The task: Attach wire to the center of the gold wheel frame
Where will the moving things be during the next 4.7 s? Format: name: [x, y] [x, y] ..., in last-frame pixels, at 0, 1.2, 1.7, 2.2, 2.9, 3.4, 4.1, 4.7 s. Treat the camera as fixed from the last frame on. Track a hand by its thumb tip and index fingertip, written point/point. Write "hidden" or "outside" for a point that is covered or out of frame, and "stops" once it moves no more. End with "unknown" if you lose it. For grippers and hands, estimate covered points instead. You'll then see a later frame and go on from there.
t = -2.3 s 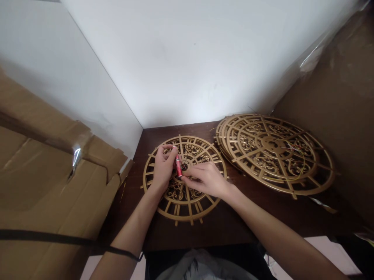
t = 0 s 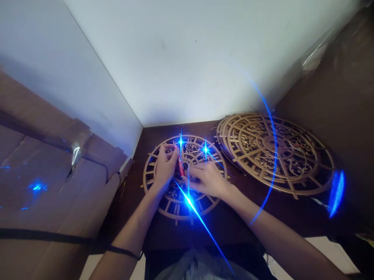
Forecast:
red battery stick: [181, 166] [179, 159] [177, 158] [173, 160] [171, 158] stops
thin wire leads: hidden hidden hidden [197, 152] [183, 158] [185, 158] [191, 154] hidden
left hand: [180, 149]/[175, 148] [179, 144]/[175, 144] [177, 142]/[172, 143] [176, 142]/[172, 142] stops
right hand: [185, 177]/[193, 183] [184, 170]/[191, 176] [186, 170]/[197, 177] [201, 144]/[196, 144] [185, 162]/[185, 163] [187, 159]/[187, 161] [191, 151]/[192, 154] [183, 169]/[180, 172]

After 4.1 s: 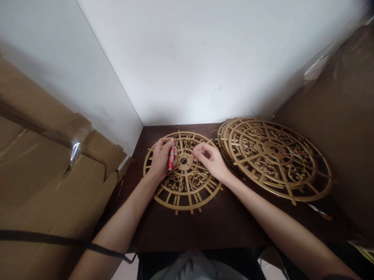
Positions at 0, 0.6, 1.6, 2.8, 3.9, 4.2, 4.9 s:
left hand: [175, 142]/[172, 141] [176, 141]/[172, 141] [176, 142]/[172, 142] [173, 140]/[180, 137] [188, 149]/[185, 142] stops
right hand: [193, 152]/[194, 155] [183, 170]/[181, 173] [184, 167]/[182, 171] [185, 175]/[182, 178] [193, 151]/[193, 152] [191, 154]/[191, 154] [193, 151]/[195, 151]

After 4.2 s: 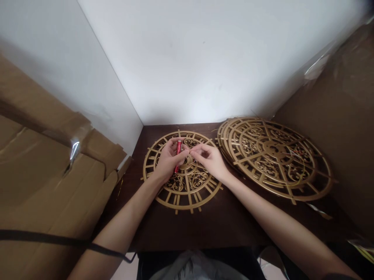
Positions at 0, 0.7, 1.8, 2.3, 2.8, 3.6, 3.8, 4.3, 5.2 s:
left hand: [190, 152]/[185, 140] [188, 150]/[183, 140] [189, 148]/[193, 144] [190, 150]/[194, 147] [191, 151]/[193, 145] [191, 151]/[193, 148] [191, 151]/[193, 148] [191, 151]/[192, 147] [186, 147]/[187, 145]

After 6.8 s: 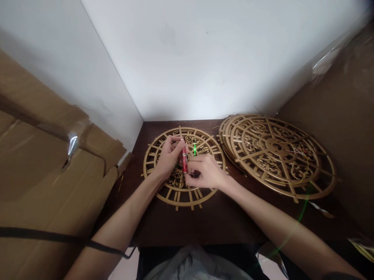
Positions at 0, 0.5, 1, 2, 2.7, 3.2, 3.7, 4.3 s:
left hand: [185, 142]/[182, 141] [186, 141]/[181, 142] [186, 140]/[180, 142] [185, 140]/[179, 141] [185, 141]/[179, 141] [183, 140]/[176, 140] stops
right hand: [189, 173]/[195, 177] [189, 173]/[194, 176] [190, 170]/[196, 167] [189, 171]/[203, 178] [189, 172]/[201, 180] stops

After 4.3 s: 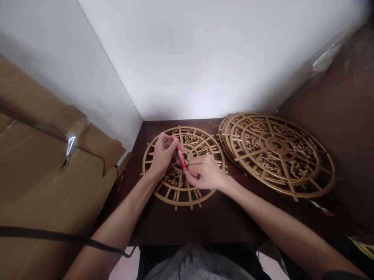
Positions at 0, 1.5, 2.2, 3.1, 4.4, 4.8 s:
red battery stick: [181, 156] [170, 157] [171, 158] stops
left hand: [181, 140]/[173, 141] [173, 135]/[172, 138] [174, 136]/[174, 139] stops
right hand: [187, 171]/[199, 179] [189, 160]/[179, 160] [183, 165]/[175, 158] [187, 162]/[175, 160] [189, 156]/[181, 157] [189, 155]/[181, 155]

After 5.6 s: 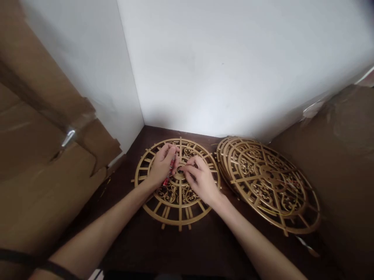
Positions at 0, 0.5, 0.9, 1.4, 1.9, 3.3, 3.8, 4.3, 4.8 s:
thin wire leads: hidden hidden hidden [182, 167] [185, 166] [186, 166] [189, 162] [187, 163] [189, 160]
left hand: [178, 147]/[179, 152] [178, 147]/[178, 152] [177, 147]/[178, 152] [177, 147]/[179, 151] [179, 147]/[179, 151] [189, 162]/[188, 156] [188, 158]/[189, 155] [186, 156]/[184, 158] [186, 156]/[185, 158]
right hand: [188, 172]/[179, 172] [180, 168]/[175, 170] [183, 166]/[175, 167] [178, 171]/[177, 170] [188, 165]/[191, 171] [191, 160]/[190, 157] [191, 157]/[188, 156] [192, 158]/[191, 149] [195, 156]/[189, 151]

